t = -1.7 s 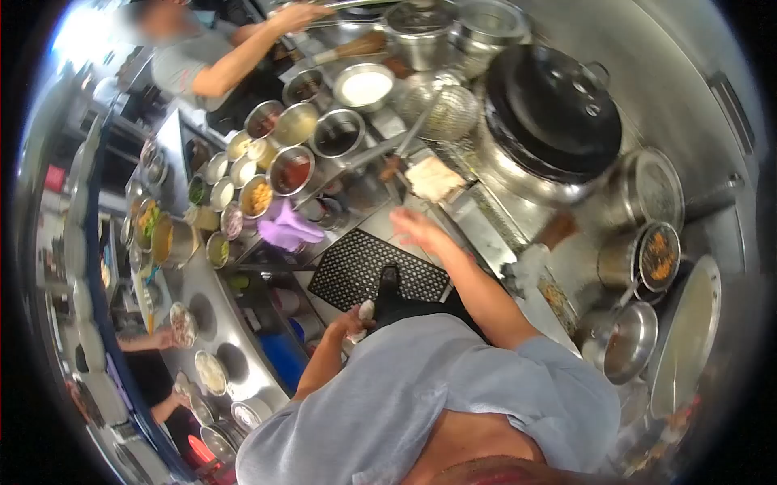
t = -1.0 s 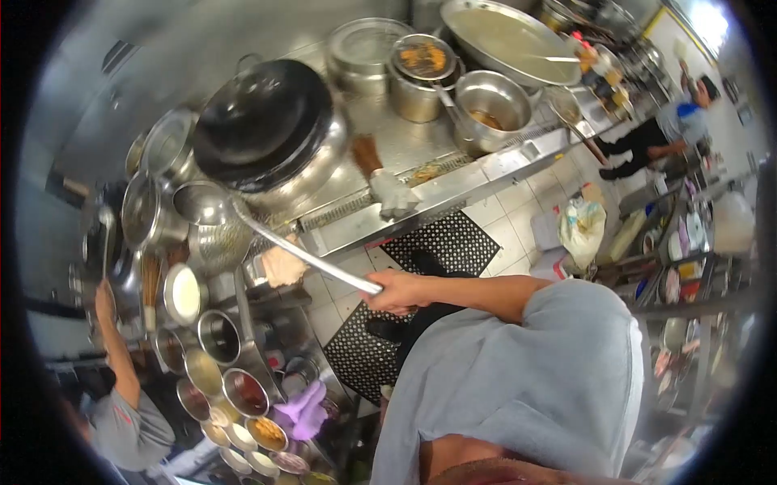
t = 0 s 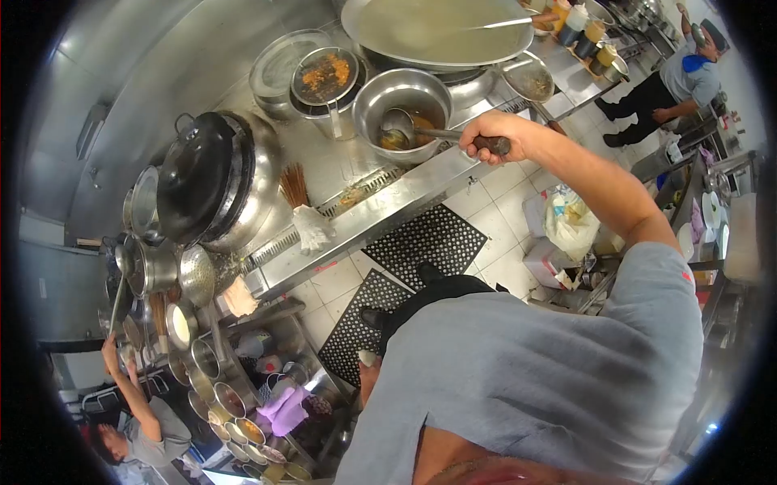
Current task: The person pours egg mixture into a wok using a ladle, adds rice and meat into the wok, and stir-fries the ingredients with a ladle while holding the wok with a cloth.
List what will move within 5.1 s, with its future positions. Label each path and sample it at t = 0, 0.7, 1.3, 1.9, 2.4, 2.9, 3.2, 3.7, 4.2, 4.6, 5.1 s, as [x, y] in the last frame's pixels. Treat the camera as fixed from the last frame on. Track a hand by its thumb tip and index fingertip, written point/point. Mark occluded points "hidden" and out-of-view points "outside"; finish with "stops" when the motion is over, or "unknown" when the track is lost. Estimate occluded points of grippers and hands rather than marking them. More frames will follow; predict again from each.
long steel ladle with wooden grip: [439, 133] [446, 188] [445, 214] [397, 223] [198, 205] [199, 190] [209, 181] [219, 192] stops
small white cloth: [367, 359] hidden hidden hidden [320, 367] [354, 386] [356, 377] [433, 311] [520, 217] [570, 186] [581, 205]
left hand: [380, 358]/[368, 348] [350, 340]/[349, 325] [317, 301]/[322, 285] [317, 317]/[319, 301] [325, 366]/[316, 361] [356, 386]/[352, 389] [374, 377]/[367, 376] [355, 326]/[353, 320] [532, 214]/[525, 208] [582, 188]/[575, 177] [585, 198]/[582, 195]
right hand: [462, 143]/[469, 146] [462, 218]/[450, 218] [431, 256]/[431, 266] [377, 284]/[378, 295] [220, 236]/[208, 240] [213, 212]/[214, 209] [240, 207]/[238, 195] [460, 285]/[464, 286] [574, 246]/[582, 258] [590, 235]/[594, 244] [596, 225]/[596, 230]

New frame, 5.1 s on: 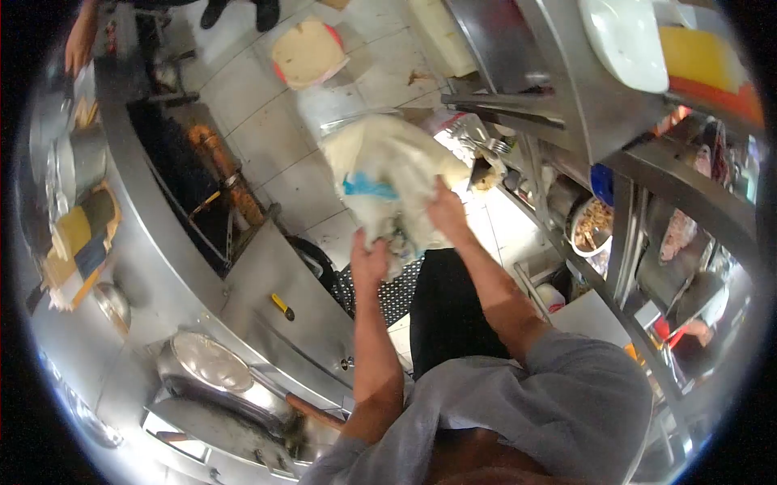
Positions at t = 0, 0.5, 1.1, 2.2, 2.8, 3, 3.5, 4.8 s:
long steel ladle with wooden grip: [380, 475] [380, 475] [380, 475] [380, 475] [380, 475] [374, 471] outside [551, 460]
small white cloth: [391, 261] [374, 264] [366, 265] [479, 413] [504, 401] [513, 415] [567, 400] [562, 415]
white sack with blue print: [391, 179] [396, 182] [392, 189] [407, 197] hidden hidden hidden hidden
left hand: [377, 240]/[368, 229] [365, 241]/[360, 226] [358, 242]/[356, 227] [479, 412]/[473, 402] [499, 406]/[495, 401] [508, 422]/[512, 412] [576, 402]/[575, 398] [568, 416]/[567, 412]
right hand: [429, 196]/[436, 178] [458, 175]/[468, 165] [446, 200]/[450, 188] [461, 255]/[447, 253] [411, 484]/[404, 484] [387, 464]/[382, 461] outside [541, 460]/[542, 456]

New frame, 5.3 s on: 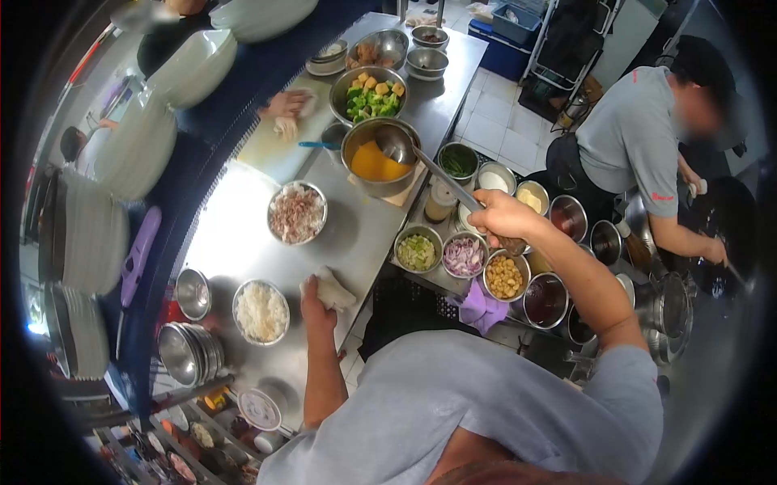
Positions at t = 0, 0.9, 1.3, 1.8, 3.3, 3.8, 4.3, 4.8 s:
long steel ladle with wooden grip: [442, 177] [406, 185] [405, 190] [413, 184] outside [619, 464] [625, 444] [608, 436]
small white cloth: [333, 291] [313, 257] [311, 253] [298, 234] [567, 430] [607, 406] [579, 417] [563, 425]
steel bowl of rice and diced meat: [296, 213] [296, 213] [296, 211] [295, 186] [600, 421] [607, 423] [592, 413] [583, 412]
left hand: [311, 279]/[316, 274] [293, 242]/[298, 239] [295, 237]/[293, 233] [284, 212]/[282, 206] [589, 423]/[593, 415] [604, 419]/[605, 414] [593, 411]/[592, 405] [581, 415]/[579, 410]
right hand: [474, 219]/[468, 202] [443, 208]/[423, 209] [448, 224]/[423, 220] [455, 224]/[427, 217] outside [607, 478]/[607, 471] [608, 462]/[613, 455] [583, 445]/[587, 439]

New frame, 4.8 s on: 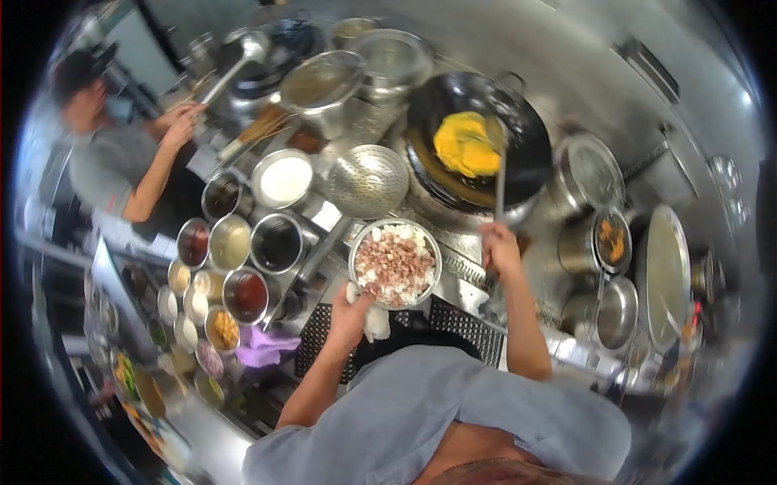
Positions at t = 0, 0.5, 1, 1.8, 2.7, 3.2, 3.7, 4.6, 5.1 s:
long steel ladle with wooden grip: [500, 188] [510, 166] stops
small white cloth: [374, 320] [373, 374] [309, 436] hidden [281, 398] [296, 428] [309, 443] [301, 450] [305, 450]
steel bowl of rice and diced meat: [395, 263] [342, 326] [272, 420] [255, 432] stops
purple towel: [266, 347] [266, 347] [266, 347] [296, 318] [282, 306] stops
left hand: [374, 287]/[372, 281] [351, 361]/[343, 355] [291, 439]/[285, 437] [303, 331]/[307, 328] [266, 418]/[271, 391] [281, 414]/[272, 404] [313, 443]/[305, 433] [291, 454]/[299, 436] [295, 453]/[301, 435]
right hand: [487, 241]/[481, 230] [477, 227]/[469, 208] [369, 337]/[355, 324] [294, 330]/[298, 327] [288, 392]/[280, 380] [302, 445]/[287, 431] [246, 419]/[251, 412] [146, 348]/[149, 350] [129, 362]/[129, 358]

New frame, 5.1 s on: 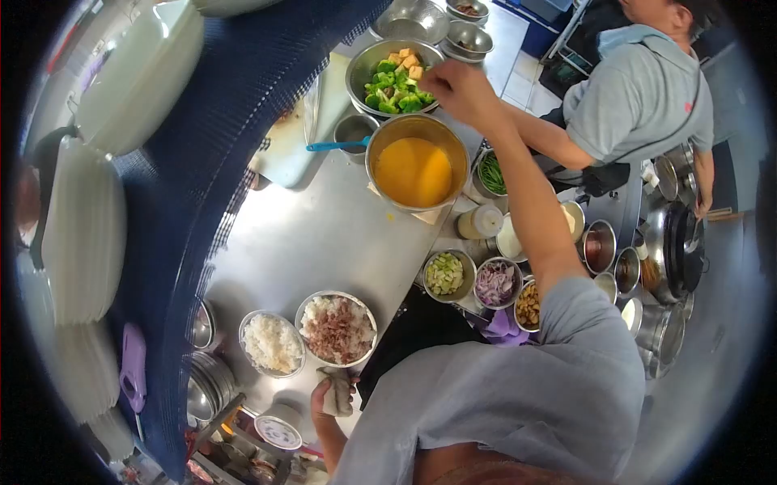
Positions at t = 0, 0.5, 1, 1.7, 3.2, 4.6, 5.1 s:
long steel ladle with wooden grip: [587, 464] [587, 464] [587, 464] [581, 471] outside [602, 460] [605, 463]
small white cloth: [336, 392] [385, 405] [470, 447] [592, 447] [589, 448] [598, 440] [593, 451]
left hand: [324, 381]/[348, 373] [389, 400]/[403, 390] [478, 441]/[490, 436] [606, 441]/[597, 442] [593, 448]/[595, 447] [605, 440]/[601, 439] [601, 450]/[599, 450]
right hand: [426, 85]/[430, 82] [440, 400]/[439, 395] [498, 456]/[499, 450] [555, 479]/[563, 474] outside [594, 464]/[596, 459] [586, 475]/[591, 468]

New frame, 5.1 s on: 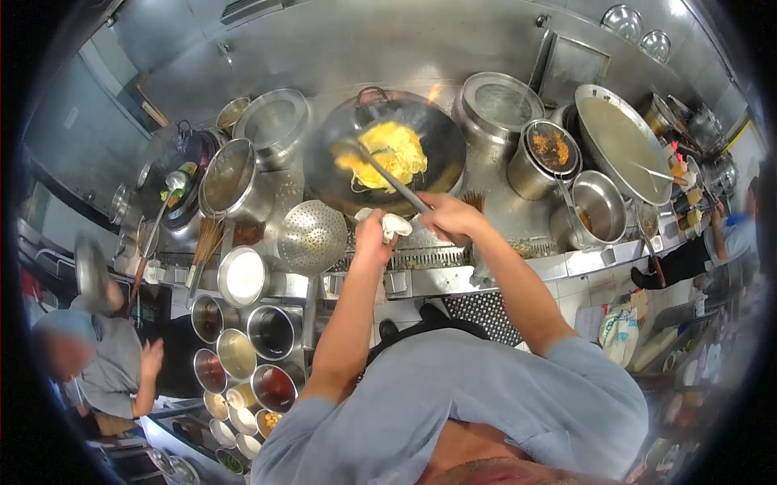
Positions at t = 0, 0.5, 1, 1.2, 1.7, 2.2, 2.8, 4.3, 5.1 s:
long steel ladle with wooden grip: [396, 184] [434, 186] [424, 174] [449, 165] [438, 201] [315, 295] [447, 223] [616, 251] [635, 260]
small white cloth: [388, 223] [381, 220] [395, 259] [386, 252] [375, 282] [352, 355] [367, 254] [377, 207] [376, 208]
black wok: [385, 152] [387, 150] [390, 165] [385, 167] [386, 146] stops
left hand: [381, 208]/[384, 208] [372, 211]/[378, 211] [394, 254]/[393, 245] [381, 241]/[383, 236] [360, 267]/[380, 264] [338, 346]/[361, 334] [344, 242]/[366, 237] [374, 193]/[383, 197] [371, 195]/[380, 199]
right hand: [424, 220]/[416, 203] [471, 231]/[463, 196] [458, 217]/[454, 184] [478, 266]/[484, 227] [451, 264]/[450, 239] [388, 326]/[373, 322] [468, 295]/[458, 276] [610, 280]/[609, 278] [633, 293]/[630, 290]

